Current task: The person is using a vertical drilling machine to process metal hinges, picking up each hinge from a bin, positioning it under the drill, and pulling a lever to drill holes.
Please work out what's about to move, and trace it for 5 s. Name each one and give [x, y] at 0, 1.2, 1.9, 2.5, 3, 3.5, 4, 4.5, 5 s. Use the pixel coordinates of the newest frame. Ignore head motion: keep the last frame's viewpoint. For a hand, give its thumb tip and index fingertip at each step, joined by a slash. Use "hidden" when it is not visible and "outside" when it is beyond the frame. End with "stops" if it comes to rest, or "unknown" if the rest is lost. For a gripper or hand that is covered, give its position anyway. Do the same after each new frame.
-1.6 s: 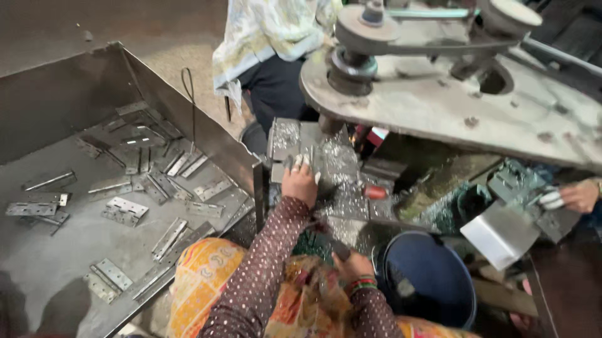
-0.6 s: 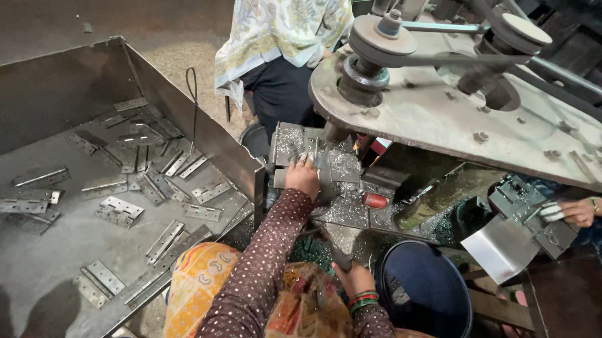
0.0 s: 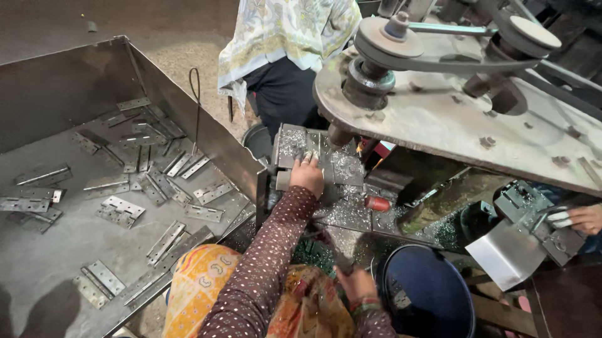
drill feed lever: [341, 260] [352, 247] [342, 254] [344, 251] [344, 252] [348, 246] [345, 263] stops
steel hinge: [99, 284] [97, 295] [180, 231] [330, 193] [323, 188] [323, 177] [322, 165] [324, 146] [321, 159]
left hand: [318, 176]/[316, 174] [100, 280]/[66, 266] [164, 237]/[169, 220] [331, 217]/[320, 204] [326, 212]/[318, 199] [323, 191]/[317, 183] [324, 194]/[321, 186] [322, 185]/[321, 181] [322, 181]/[320, 176]
right hand: [336, 269]/[350, 274] [349, 261]/[371, 263] [341, 266]/[357, 270] [342, 267]/[358, 268] [340, 267]/[358, 268] [345, 258]/[361, 258] [342, 267]/[359, 272] [341, 273]/[358, 284] [340, 272]/[358, 276]

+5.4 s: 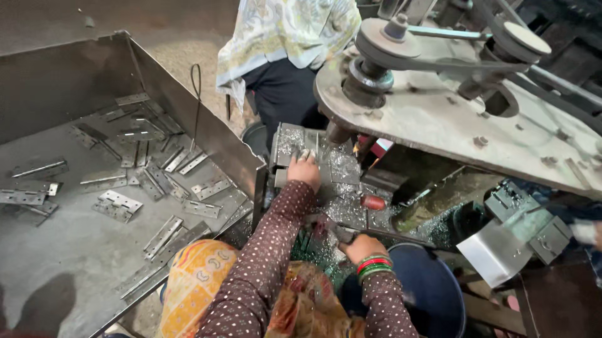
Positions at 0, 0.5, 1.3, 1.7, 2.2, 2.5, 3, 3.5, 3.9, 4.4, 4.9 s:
drill feed lever: [342, 234] [343, 247] [344, 247] [342, 247] [336, 242] [336, 251] [339, 249] [341, 239] [339, 256] [342, 260] [340, 266]
steel hinge: [313, 150] [314, 149] [314, 174] [313, 187] [312, 169] [315, 160] [316, 154] stops
left hand: [315, 171]/[313, 169] [314, 172]/[314, 170] [312, 179]/[320, 162] [323, 212]/[309, 197] [316, 184]/[312, 179] [318, 181]/[313, 175] [318, 173]/[315, 170] [314, 179]/[314, 172] [315, 178]/[317, 173] [317, 179]/[317, 173] [317, 174]/[316, 174]
right hand: [342, 251]/[356, 252] [339, 260]/[357, 263] [339, 254]/[356, 255] [338, 254]/[356, 257] [339, 257]/[348, 256] [331, 263]/[345, 263] [335, 258]/[347, 265] [342, 254]/[354, 257] [335, 259]/[349, 267] [337, 267]/[351, 273] [335, 267]/[352, 273]

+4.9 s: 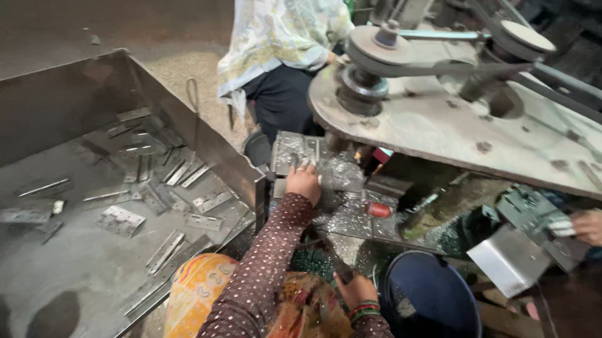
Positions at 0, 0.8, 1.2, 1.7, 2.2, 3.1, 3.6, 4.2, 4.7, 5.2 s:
drill feed lever: [340, 269] [354, 250] [358, 252] [343, 251] [342, 250] [342, 245] [341, 250] [338, 258] [342, 258] [347, 240]
steel hinge: [153, 199] [130, 191] [159, 194] [172, 200] [304, 181] [312, 172] [311, 157] [314, 152] [318, 137] [315, 157]
left hand: [313, 177]/[313, 177] [158, 202]/[149, 190] [190, 200]/[171, 187] [175, 210]/[160, 197] [305, 202]/[305, 186] [312, 186]/[308, 176] [314, 183]/[309, 173] [314, 191]/[312, 180] [316, 181]/[315, 172] [315, 185]/[314, 182]
right hand: [335, 270]/[353, 275] [344, 260]/[361, 247] [347, 260]/[364, 252] [339, 262]/[361, 264] [338, 259]/[357, 259] [337, 257]/[356, 256] [337, 258]/[355, 259] [332, 270]/[348, 275] [336, 265]/[349, 275] [342, 254]/[359, 259]

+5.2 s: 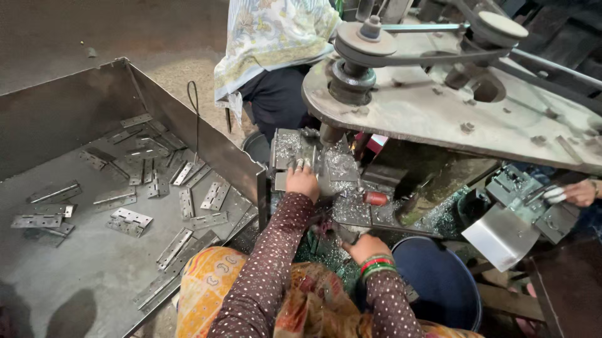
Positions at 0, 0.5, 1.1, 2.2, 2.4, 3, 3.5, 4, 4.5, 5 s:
drill feed lever: [345, 234] [344, 231] [342, 239] [343, 239] [342, 239] [341, 240] [339, 242] [342, 250] stops
steel hinge: [309, 155] [308, 155] [308, 154] [317, 184] [313, 148] [289, 178] [306, 169] [309, 167] [310, 153] [310, 150]
left hand: [312, 182]/[311, 180] [310, 178]/[309, 175] [309, 177]/[307, 176] [320, 189]/[319, 182] [311, 173]/[309, 163] [311, 199]/[294, 181] [315, 182]/[307, 175] [313, 183]/[309, 174] [313, 182]/[311, 179] [312, 176]/[311, 172]
right hand: [341, 247]/[358, 252] [340, 243]/[358, 245] [339, 246]/[357, 249] [340, 248]/[357, 250] [339, 248]/[355, 250] [340, 250]/[355, 252] [335, 254]/[350, 255] [335, 256]/[346, 256] [338, 255]/[355, 259] [338, 255]/[353, 260]

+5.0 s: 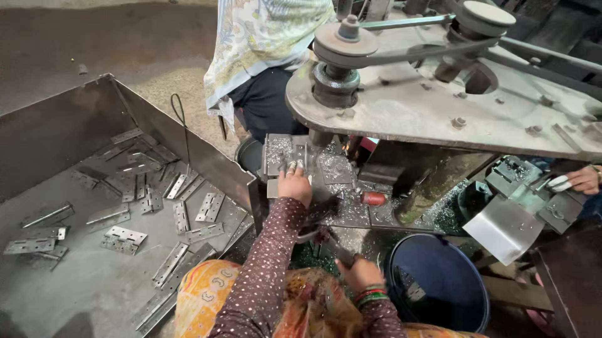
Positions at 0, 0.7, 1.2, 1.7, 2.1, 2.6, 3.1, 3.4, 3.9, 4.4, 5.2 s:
drill feed lever: [342, 255] [343, 256] [353, 249] [353, 249] [354, 249] [344, 251] [345, 250] [342, 246] [342, 241] [346, 259] [347, 243]
steel hinge: [181, 217] [181, 217] [181, 217] [173, 223] [171, 223] [213, 189] [286, 175] [310, 193] [306, 176] [306, 165] [307, 153]
left hand: [306, 182]/[304, 178] [306, 176]/[304, 169] [277, 191]/[274, 187] [183, 221]/[180, 216] [185, 224]/[182, 219] [214, 208]/[206, 198] [292, 200]/[279, 184] [314, 217]/[307, 197] [309, 194]/[306, 188] [312, 191]/[310, 190] [313, 190]/[312, 184]
right hand: [337, 261]/[353, 264] [337, 260]/[349, 263] [349, 259]/[369, 260] [351, 261]/[371, 263] [351, 261]/[373, 263] [341, 261]/[362, 262] [341, 260]/[359, 264] [340, 258]/[357, 261] [341, 253]/[358, 251] [341, 262]/[356, 267] [346, 254]/[363, 258]

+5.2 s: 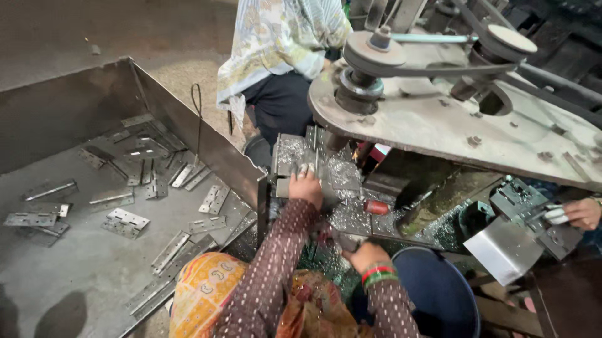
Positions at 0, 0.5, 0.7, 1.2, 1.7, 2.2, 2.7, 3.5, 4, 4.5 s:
drill feed lever: [345, 243] [343, 259] [343, 240] [344, 254] [342, 252] [341, 248] [343, 248] [343, 248] [339, 262] [340, 263]
steel hinge: [314, 150] [314, 159] [311, 155] [311, 153] [325, 197] [303, 177] [313, 176] [312, 170] [313, 170] [313, 160]
left hand: [317, 188]/[316, 181] [315, 186]/[314, 179] [315, 179]/[313, 173] [314, 177]/[314, 168] [319, 205]/[321, 196] [305, 196]/[299, 174] [316, 188]/[308, 184] [314, 190]/[310, 180] [318, 191]/[313, 186] [313, 182]/[311, 178]
right hand: [343, 253]/[359, 259] [339, 263]/[354, 269] [342, 253]/[359, 260] [341, 261]/[356, 265] [339, 258]/[355, 259] [337, 259]/[353, 261] [339, 256]/[357, 259] [338, 257]/[351, 259] [336, 282]/[345, 273] [334, 272]/[349, 275]

